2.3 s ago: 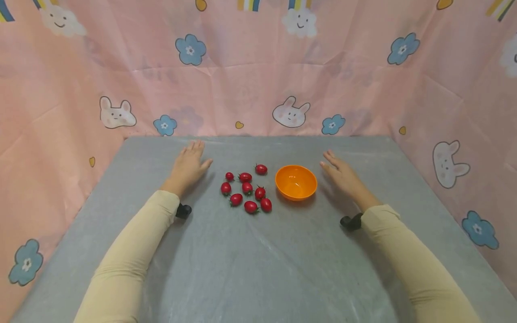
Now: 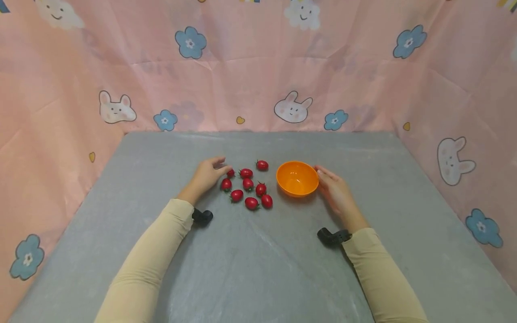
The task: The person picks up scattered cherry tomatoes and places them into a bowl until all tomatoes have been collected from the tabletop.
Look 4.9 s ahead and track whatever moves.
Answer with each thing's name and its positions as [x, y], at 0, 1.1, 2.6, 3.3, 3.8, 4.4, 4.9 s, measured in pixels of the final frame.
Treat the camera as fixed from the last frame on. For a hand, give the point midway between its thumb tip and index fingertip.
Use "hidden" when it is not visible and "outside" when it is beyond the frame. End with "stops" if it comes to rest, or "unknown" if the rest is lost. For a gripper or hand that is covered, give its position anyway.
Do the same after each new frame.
small round red cherry tomato: [231, 172] [231, 173] [232, 172] [232, 165] [243, 162] [260, 162] [273, 163]
left hand: [236, 163] [241, 167] [244, 172] [243, 163] [254, 160] [271, 162] [284, 162]

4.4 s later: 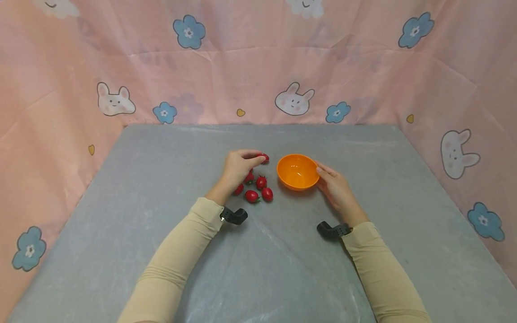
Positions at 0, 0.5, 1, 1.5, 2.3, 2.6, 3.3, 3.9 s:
small round red cherry tomato: [260, 156] [274, 157] [283, 158] [288, 161] [295, 174] stops
left hand: [272, 155] [285, 156] [295, 158] [299, 161] [307, 174] stops

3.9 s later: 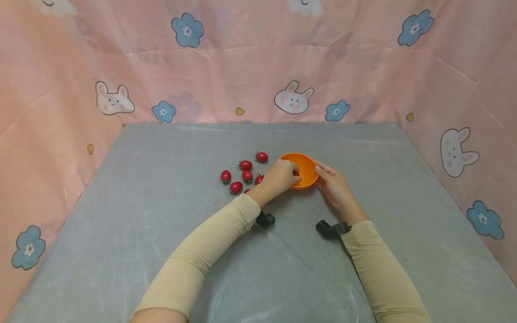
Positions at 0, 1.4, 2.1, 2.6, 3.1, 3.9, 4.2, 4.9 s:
left hand: [307, 176] [309, 174] [285, 158] [275, 151] [272, 150] [273, 154] [274, 155] [279, 155]

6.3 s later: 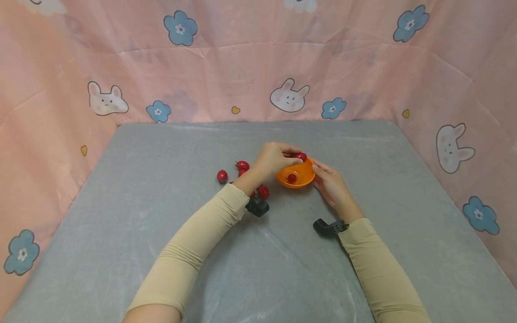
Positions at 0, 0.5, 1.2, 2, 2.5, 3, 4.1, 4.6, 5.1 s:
oval red cherry tomato: [301, 158] [305, 168] [301, 174] [301, 176] [300, 177] [299, 177] [298, 172] stops
left hand: [309, 157] [313, 167] [310, 173] [310, 175] [309, 177] [310, 174] [264, 165] [237, 163] [230, 165]

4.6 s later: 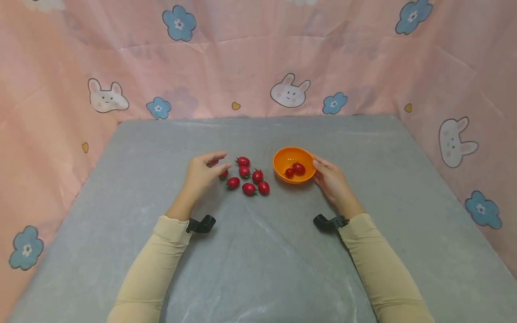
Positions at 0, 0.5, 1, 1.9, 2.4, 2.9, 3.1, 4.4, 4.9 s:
left hand: [237, 159] [230, 162] [231, 167] [232, 171] [233, 171] [235, 173] [235, 175] [234, 173] [233, 169]

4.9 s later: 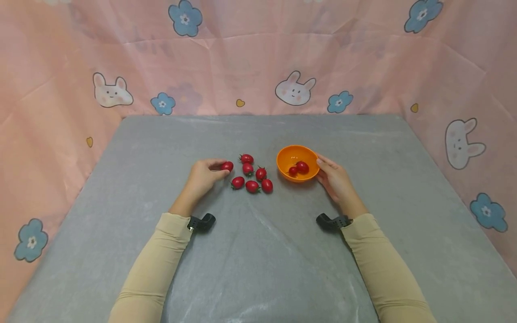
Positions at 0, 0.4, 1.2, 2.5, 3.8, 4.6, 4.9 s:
oval red cherry tomato: [228, 166] [235, 160] [265, 149] [289, 154] [293, 162] stops
left hand: [237, 167] [245, 160] [274, 150] [299, 155] [303, 163] stops

